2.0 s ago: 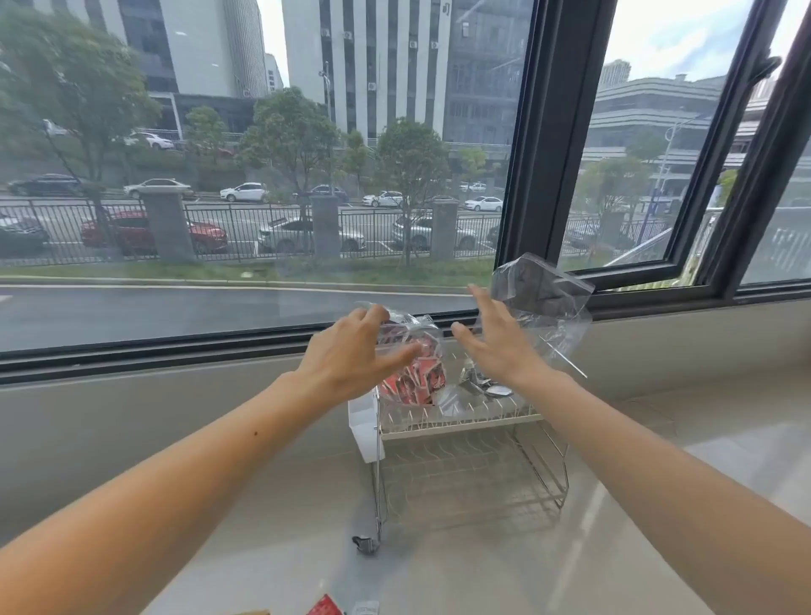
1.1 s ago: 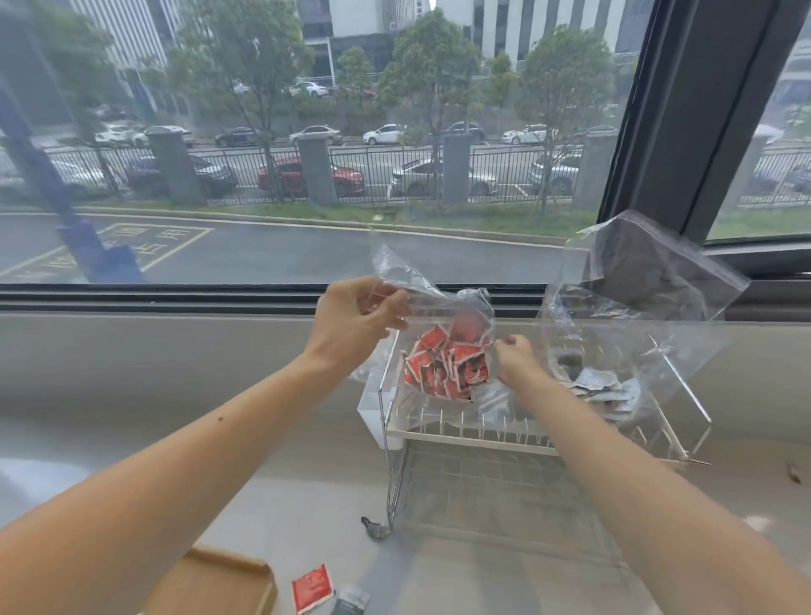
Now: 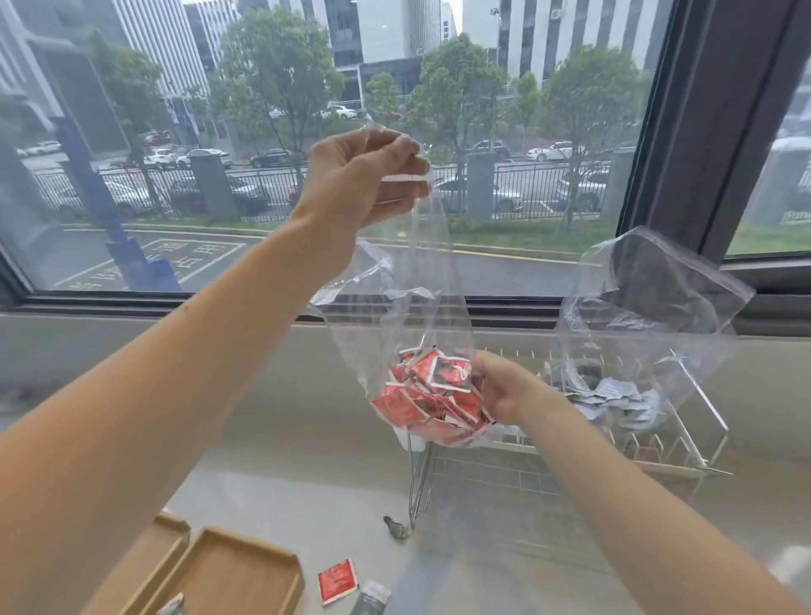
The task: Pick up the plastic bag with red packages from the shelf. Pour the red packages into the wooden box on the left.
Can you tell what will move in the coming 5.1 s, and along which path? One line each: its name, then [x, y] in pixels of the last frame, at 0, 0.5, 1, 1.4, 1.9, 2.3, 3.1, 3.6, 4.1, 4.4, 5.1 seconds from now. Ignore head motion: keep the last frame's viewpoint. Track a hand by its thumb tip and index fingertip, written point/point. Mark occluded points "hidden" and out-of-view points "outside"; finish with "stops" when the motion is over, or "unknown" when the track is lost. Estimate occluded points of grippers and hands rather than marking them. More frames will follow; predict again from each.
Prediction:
clear plastic bag for red packets: [412, 330] [259, 393] [32, 532] outside [74, 580] [126, 548] [62, 512] [39, 522] [42, 530] [45, 519] [40, 522]
bunch of red packets: [431, 396] [293, 476] [102, 609] outside outside [184, 572] [92, 553] [67, 561] [69, 561] [67, 554] [48, 559]
left hand: [409, 145]/[415, 150] [187, 166]/[183, 189] outside outside outside outside outside outside outside outside outside
right hand: [441, 357]/[437, 368] [346, 405]/[327, 437] [240, 499]/[227, 514] [202, 560]/[187, 569] [237, 546]/[213, 560] [251, 520]/[234, 532] [209, 497]/[190, 511] [181, 490]/[167, 505] [159, 486]/[150, 501] [152, 482]/[143, 495] [144, 468]/[138, 479]

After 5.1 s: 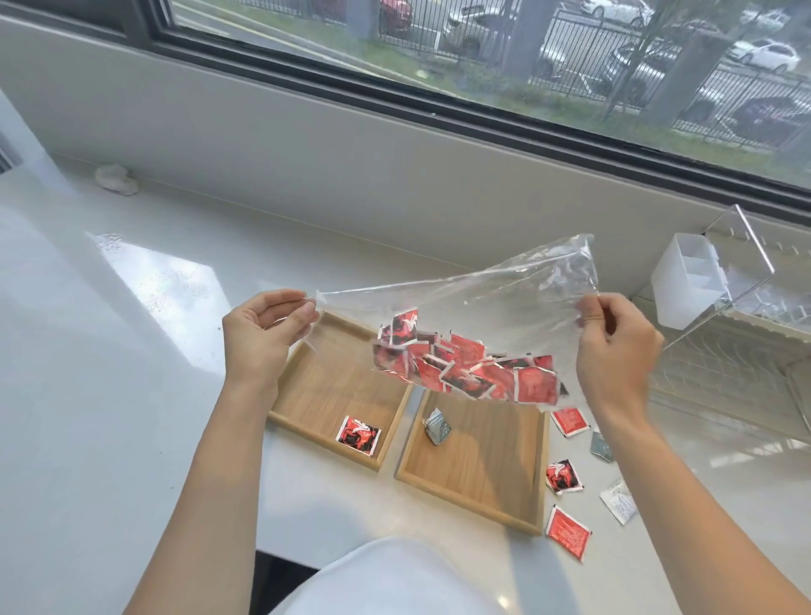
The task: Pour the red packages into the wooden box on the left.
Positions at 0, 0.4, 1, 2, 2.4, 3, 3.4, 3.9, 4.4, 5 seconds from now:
clear plastic bag for red packets: [459, 330] [464, 326] [471, 323] [464, 329] [473, 328] [465, 330] [463, 329] [467, 319] [472, 308] [464, 307]
bunch of red packets: [463, 365] [460, 368] [444, 366] [368, 378] [357, 386] [349, 390] stops
left hand: [313, 308]/[303, 295] [324, 305]/[314, 293] [326, 306]/[315, 293] [321, 303]/[310, 291] [322, 303]/[311, 291] [317, 302]/[307, 290] [312, 303]/[301, 290] [309, 295]/[298, 283] [305, 284]/[294, 273] [298, 297]/[287, 287]
right hand: [582, 297]/[567, 307] [584, 302]/[569, 312] [593, 292]/[580, 305] [593, 292]/[578, 306] [593, 289]/[582, 306] [591, 286]/[580, 307] [589, 281]/[579, 301] [593, 274]/[583, 293] [605, 251]/[592, 270] [581, 250]/[572, 273]

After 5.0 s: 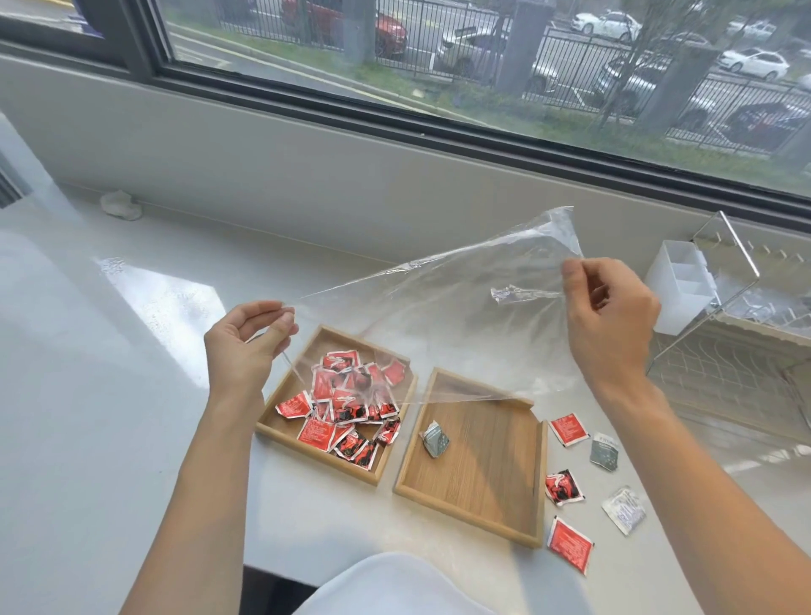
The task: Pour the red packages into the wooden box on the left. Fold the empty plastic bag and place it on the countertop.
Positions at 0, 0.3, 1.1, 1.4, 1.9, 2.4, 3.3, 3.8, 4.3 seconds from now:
clear plastic bag for red packets: [450, 320] [445, 325] [481, 298] [494, 285] [482, 307] [480, 318] [465, 346] [474, 349] [474, 349]
left hand: [291, 314]/[280, 305] [294, 321]/[284, 310] [371, 296]/[373, 286] [393, 271]/[396, 263] [409, 292]/[407, 281] [449, 295]/[438, 265] [468, 330]/[463, 302] [477, 324]/[472, 299] [498, 319]/[495, 295]
right hand: [561, 261]/[554, 283] [559, 253]/[553, 279] [586, 298]/[602, 269] [567, 313]/[601, 268] [550, 338]/[558, 302] [524, 326]/[536, 301] [495, 336]/[502, 316] [502, 330]/[509, 309] [532, 324]/[541, 298]

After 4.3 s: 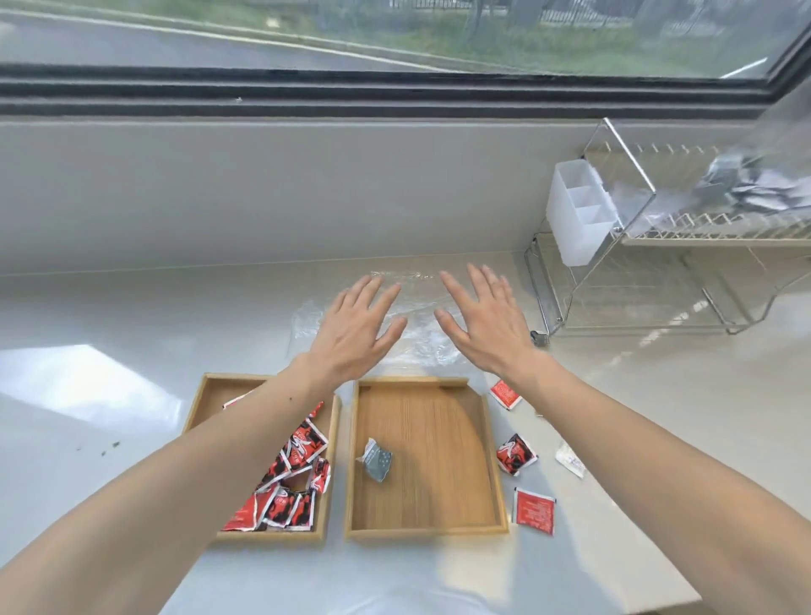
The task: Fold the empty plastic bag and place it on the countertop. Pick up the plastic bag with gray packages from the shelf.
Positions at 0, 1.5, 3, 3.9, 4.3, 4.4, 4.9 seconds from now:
clear plastic bag for gray packets: [767, 171] [767, 171] outside [709, 302] [594, 362] [558, 386] [435, 407]
bunch of gray packets: [760, 188] [760, 188] outside [704, 390] [605, 442] [566, 459] [449, 465]
left hand: [401, 318]/[394, 283] outside outside outside outside [803, 314]/[802, 352] [642, 424]/[703, 481]
right hand: [442, 310]/[446, 272] outside outside outside outside outside [689, 532]/[658, 538]

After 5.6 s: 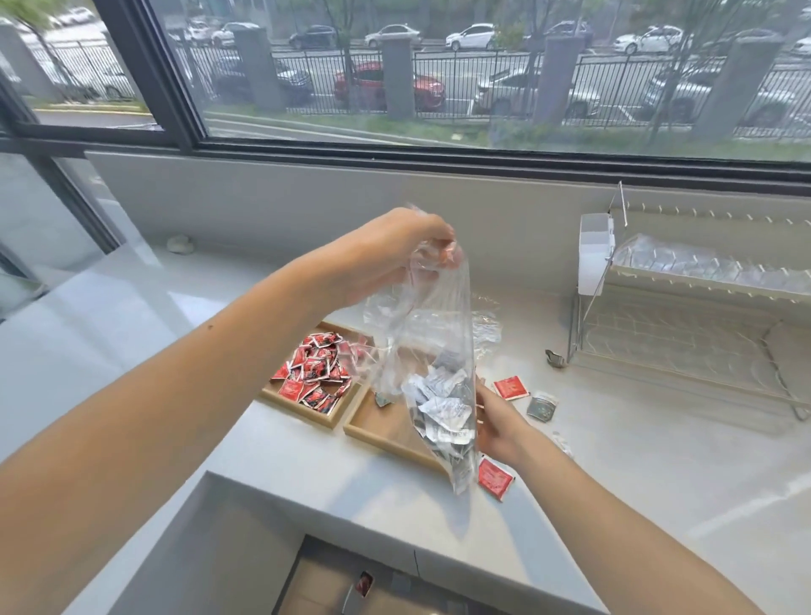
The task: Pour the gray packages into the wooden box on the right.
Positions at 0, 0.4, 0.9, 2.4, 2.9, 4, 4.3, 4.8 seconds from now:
clear plastic bag for gray packets: [428, 361] [460, 354] [479, 363] [465, 363] [474, 359] [480, 364] [479, 362] [485, 357]
bunch of gray packets: [444, 408] [468, 410] [526, 392] [518, 395] [510, 387] [488, 395] [488, 396] [468, 393]
left hand: [449, 235]/[446, 263] [464, 230]/[494, 249] [407, 284]/[414, 292] [370, 313]/[362, 301] [373, 312]/[365, 299] [377, 318]/[368, 307] [380, 319]/[372, 309] [387, 315]/[381, 306]
right hand: [454, 378]/[448, 397] [480, 404]/[460, 408] [562, 375]/[555, 385] [573, 356]/[561, 365] [571, 348]/[559, 358] [581, 347]/[567, 353] [586, 346]/[571, 352] [597, 347]/[581, 352]

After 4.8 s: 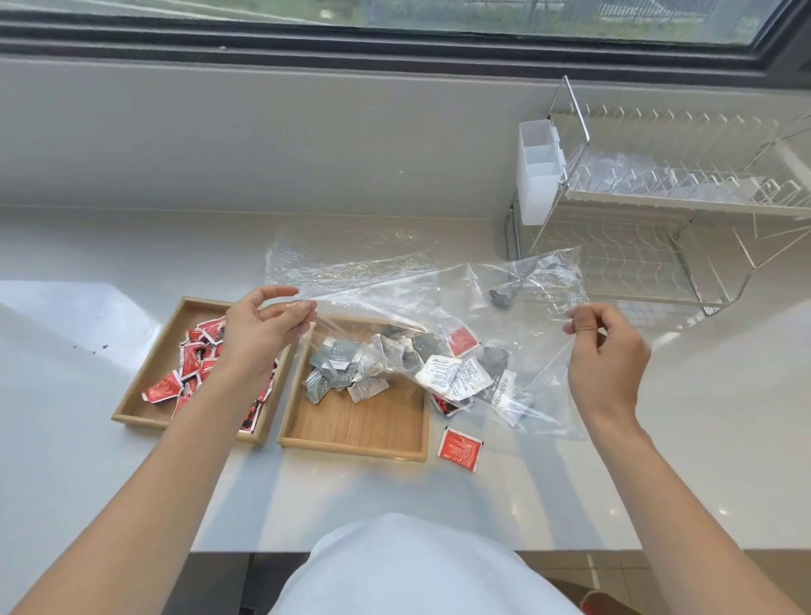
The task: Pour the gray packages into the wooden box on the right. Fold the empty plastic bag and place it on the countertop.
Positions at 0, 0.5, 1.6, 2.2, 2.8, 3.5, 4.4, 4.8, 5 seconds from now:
clear plastic bag for gray packets: [454, 342] [476, 345] [442, 353] [440, 361] [426, 348] [387, 281] [343, 249] [344, 243] [344, 251]
bunch of gray packets: [424, 368] [418, 373] [376, 385] [368, 388] stops
left hand: [309, 305]/[296, 290] [325, 301]/[311, 286] [267, 353]/[256, 342] [268, 356]/[256, 344] [265, 341]/[261, 313] [251, 301]/[256, 284] [253, 247]/[246, 239] [337, 233]/[325, 203] [360, 239]/[354, 211]
right hand: [585, 310]/[568, 318] [619, 319]/[601, 327] [566, 300]/[553, 310] [568, 295]/[557, 308] [561, 285]/[557, 294] [504, 273]/[513, 253] [428, 259]/[442, 245] [399, 246]/[414, 216] [380, 251]/[388, 219]

